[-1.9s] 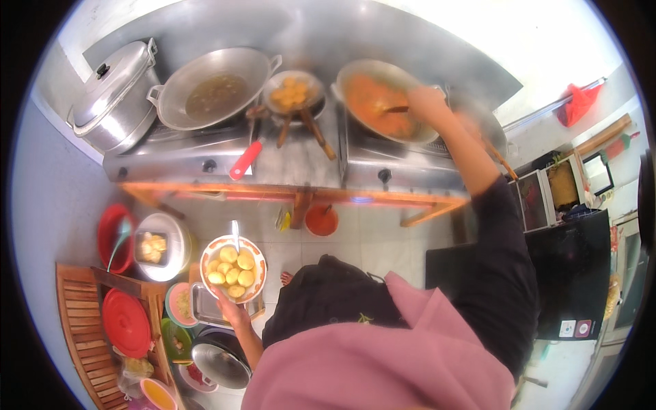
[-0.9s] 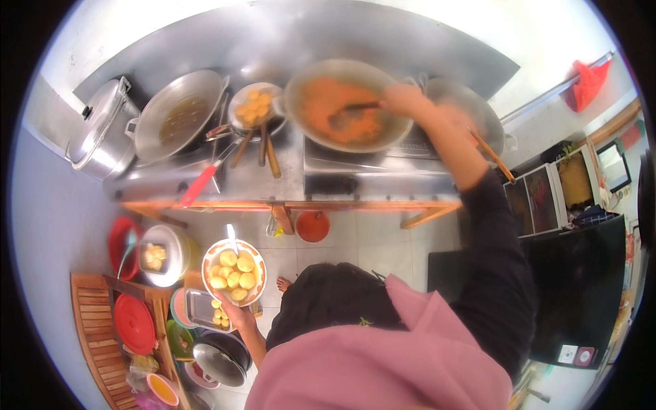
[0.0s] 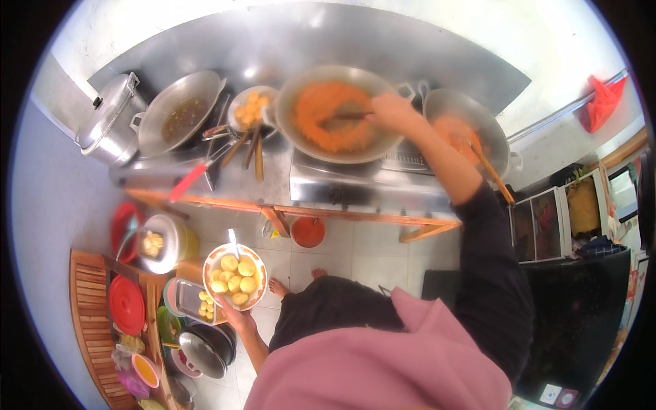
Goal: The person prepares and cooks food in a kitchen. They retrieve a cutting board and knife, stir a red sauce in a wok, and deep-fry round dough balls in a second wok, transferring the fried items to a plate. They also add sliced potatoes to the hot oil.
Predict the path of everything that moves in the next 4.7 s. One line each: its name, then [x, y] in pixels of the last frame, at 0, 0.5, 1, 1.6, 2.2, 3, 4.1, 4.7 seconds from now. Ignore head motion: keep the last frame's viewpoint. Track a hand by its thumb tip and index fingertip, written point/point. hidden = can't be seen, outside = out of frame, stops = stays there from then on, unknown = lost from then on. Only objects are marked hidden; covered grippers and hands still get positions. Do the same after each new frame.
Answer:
white bowl with orange patterned rim: [235, 277] [230, 273] [224, 264] [153, 208] [144, 193] [139, 198] [136, 206] [142, 201]
metal spoon: [234, 243] [229, 239] [224, 227] [151, 173] [148, 173] [141, 170] [145, 187] [138, 184]
dark wooden ladle: [363, 115] [374, 113] [378, 133] [288, 174] hidden hidden hidden hidden
left hand: [214, 297]/[220, 287] [210, 294]/[216, 286] [200, 286]/[207, 275] [126, 228]/[146, 217] [119, 209]/[138, 200] [118, 217]/[130, 208] [117, 225]/[130, 217] [119, 217]/[136, 208]
right hand: [377, 116]/[382, 110] [375, 118]/[382, 118] [402, 136]/[404, 133] [146, 155]/[149, 162] [156, 163]/[151, 166] [149, 147]/[144, 154] [145, 180]/[146, 181] [143, 174]/[144, 173]

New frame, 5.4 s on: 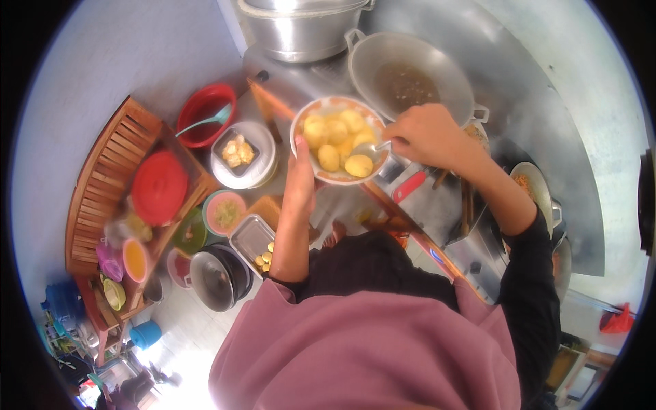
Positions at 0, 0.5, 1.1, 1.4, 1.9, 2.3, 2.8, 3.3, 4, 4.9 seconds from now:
white bowl with orange patterned rim: [340, 140] [342, 137] [357, 148] [357, 142] [357, 134] [341, 137] [334, 136] [344, 131] [339, 133] [346, 145]
metal spoon: [379, 148] [387, 147] [425, 99] [445, 84] [401, 126] [386, 124] [386, 145] [380, 129] [375, 132] [383, 157]
round yellow dough ball: [359, 165] [360, 149] [410, 101] [404, 90] stops
left hand: [297, 135]/[317, 134] [298, 132]/[314, 131] [318, 142]/[331, 141] [320, 138]/[332, 138] [317, 131]/[332, 131] [300, 141]/[307, 135] [294, 142]/[305, 136] [304, 135]/[306, 126] [297, 137]/[309, 132] [305, 142]/[312, 135]
right hand: [400, 144]/[400, 141] [404, 144]/[401, 140] [438, 97]/[439, 98] [457, 87]/[457, 89] [426, 118]/[424, 119] [412, 126]/[407, 123] [424, 143]/[409, 139] [407, 130]/[407, 128] [412, 142]/[397, 130] [401, 146]/[397, 144]

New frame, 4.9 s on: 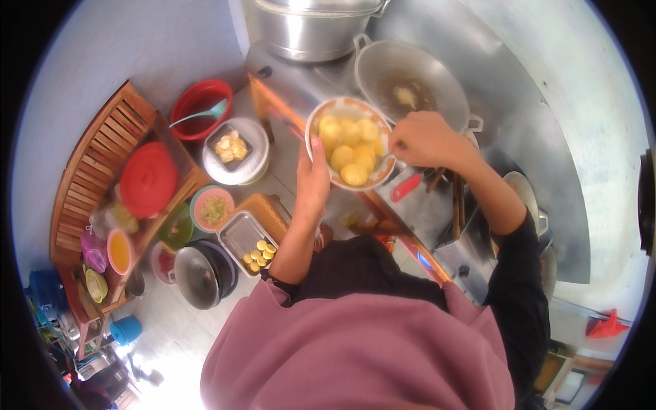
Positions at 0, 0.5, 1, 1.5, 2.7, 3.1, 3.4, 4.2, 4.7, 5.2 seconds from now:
white bowl with orange patterned rim: [350, 143] [348, 140] [364, 133] [361, 138] [344, 128] [353, 125] [362, 130] [353, 133] [337, 145] [314, 147]
metal spoon: [385, 157] [392, 152] [417, 134] [416, 110] [382, 142] [382, 147] [418, 111] [413, 109] [370, 147] [352, 157]
round yellow dough ball: hidden [371, 152] [399, 126] [399, 109] [397, 103] hidden hidden hidden hidden hidden
round yellow dough ball: hidden hidden hidden hidden [358, 149] [357, 144] [399, 103] hidden hidden hidden
left hand: [312, 137]/[317, 132] [309, 137]/[321, 135] [329, 128]/[337, 127] [326, 133]/[332, 132] [310, 132]/[309, 128] [319, 125]/[320, 124] [330, 127]/[334, 128] [319, 131]/[322, 127] [299, 146]/[303, 139] [275, 153]/[285, 146]
right hand: [403, 147]/[399, 146] [411, 160]/[406, 152] [435, 134]/[431, 131] [429, 104]/[431, 104] [403, 147]/[400, 143] [398, 150]/[395, 145] [431, 116]/[429, 114] [436, 109]/[430, 106] [386, 141]/[381, 141] [386, 158]/[375, 156]

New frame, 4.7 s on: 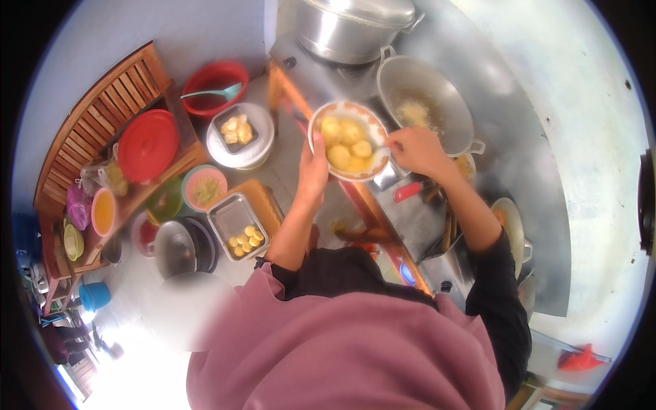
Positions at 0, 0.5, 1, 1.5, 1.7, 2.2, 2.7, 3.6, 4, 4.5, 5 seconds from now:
white bowl with orange patterned rim: [350, 140] [328, 138] [335, 135] [337, 144] [334, 143] [371, 132] [365, 144] [368, 138] [347, 137] [359, 131] [367, 131]
metal spoon: [380, 148] [366, 151] [369, 149] [383, 159] [378, 166] [415, 134] [444, 123] [401, 138] [390, 158] [384, 156] [422, 102]
round yellow dough ball: hidden [344, 162] [350, 147] [358, 166] [350, 170] [396, 122] [433, 122] hidden hidden hidden hidden
round yellow dough ball: hidden hidden hidden hidden hidden hidden hidden hidden [365, 154] [358, 151] [407, 96]
left hand: [315, 133]/[317, 129] [290, 135]/[299, 133] [294, 131]/[302, 127] [299, 137]/[306, 136] [297, 135]/[304, 134] [339, 122]/[345, 122] [333, 132]/[339, 133] [336, 125]/[338, 125] [311, 128]/[318, 127] [328, 122]/[336, 124] [335, 120]/[339, 120]
right hand: [396, 145]/[391, 144] [396, 157]/[386, 153] [400, 146]/[395, 143] [406, 158]/[405, 160] [395, 163]/[394, 161] [429, 139]/[424, 138] [453, 125]/[456, 124] [420, 146]/[417, 145] [407, 160]/[402, 156] [401, 163]/[396, 157] [430, 109]/[429, 108]

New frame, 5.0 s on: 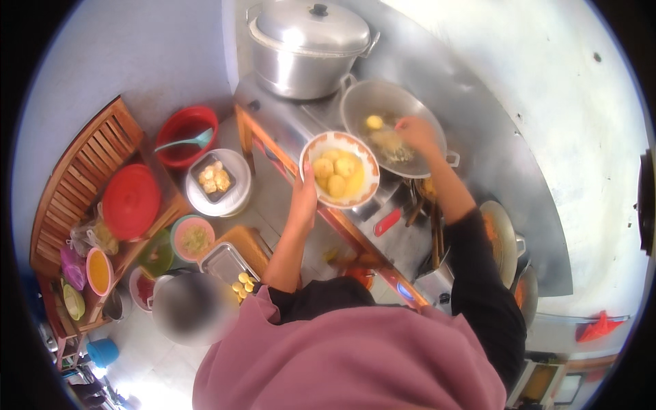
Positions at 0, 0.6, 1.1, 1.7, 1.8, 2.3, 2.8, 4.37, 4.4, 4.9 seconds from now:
white bowl with orange patterned rim: [339, 169] [331, 170] [352, 169] [331, 167] [334, 167] [338, 172] [326, 167] [335, 175] stops
metal spoon: [391, 125] [416, 115] [381, 186] [361, 188] [361, 188] [373, 175] [358, 177] [377, 173] [376, 172] [371, 188]
left hand: [305, 165]/[311, 161] [298, 165]/[303, 163] [322, 165]/[320, 160] [297, 168]/[301, 161] [298, 168]/[302, 161] [303, 168]/[306, 163] [291, 166]/[298, 162] [295, 172]/[302, 166] [295, 173]/[302, 166] [301, 172]/[305, 166]
right hand: [399, 131]/[398, 130] [425, 115]/[421, 116] [395, 182]/[394, 183] [389, 197]/[384, 193] [391, 195]/[384, 190] [396, 178]/[392, 177] [383, 188]/[377, 182] [404, 176]/[401, 174] [405, 174]/[402, 171] [390, 182]/[387, 183]

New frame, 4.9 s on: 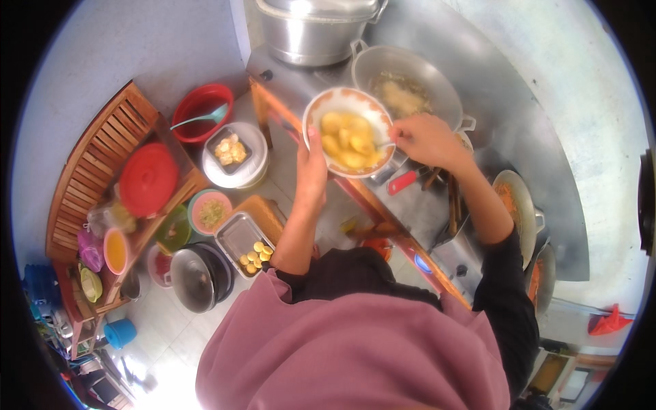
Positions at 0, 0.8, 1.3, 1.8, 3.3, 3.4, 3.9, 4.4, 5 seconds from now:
white bowl with orange patterned rim: [350, 132] [358, 128] [368, 124] [357, 144] [385, 124] [388, 128] [382, 134] [335, 139] [375, 141]
metal spoon: [383, 145] [379, 145] [404, 117] [422, 86] [409, 144] [414, 154] [426, 123] [411, 122] [418, 134]
round yellow dough ball: hidden [355, 146] [383, 107] [409, 90] hidden hidden hidden hidden hidden
round yellow dough ball: hidden hidden hidden hidden [399, 145] [400, 148] [406, 113] [399, 117] hidden
left hand: [311, 129]/[317, 126] [325, 123]/[332, 123] [336, 118]/[342, 118] [323, 138]/[333, 138] [358, 111]/[361, 107] [361, 114]/[363, 111] [348, 122]/[357, 124] [300, 134]/[309, 134] [342, 127]/[349, 131]
right hand: [402, 138]/[400, 139] [402, 158]/[399, 153] [419, 122]/[416, 119] [431, 91]/[433, 90] [419, 164]/[420, 160] [423, 167]/[424, 164] [440, 131]/[439, 128] [419, 115]/[420, 114] [435, 149]/[434, 143]

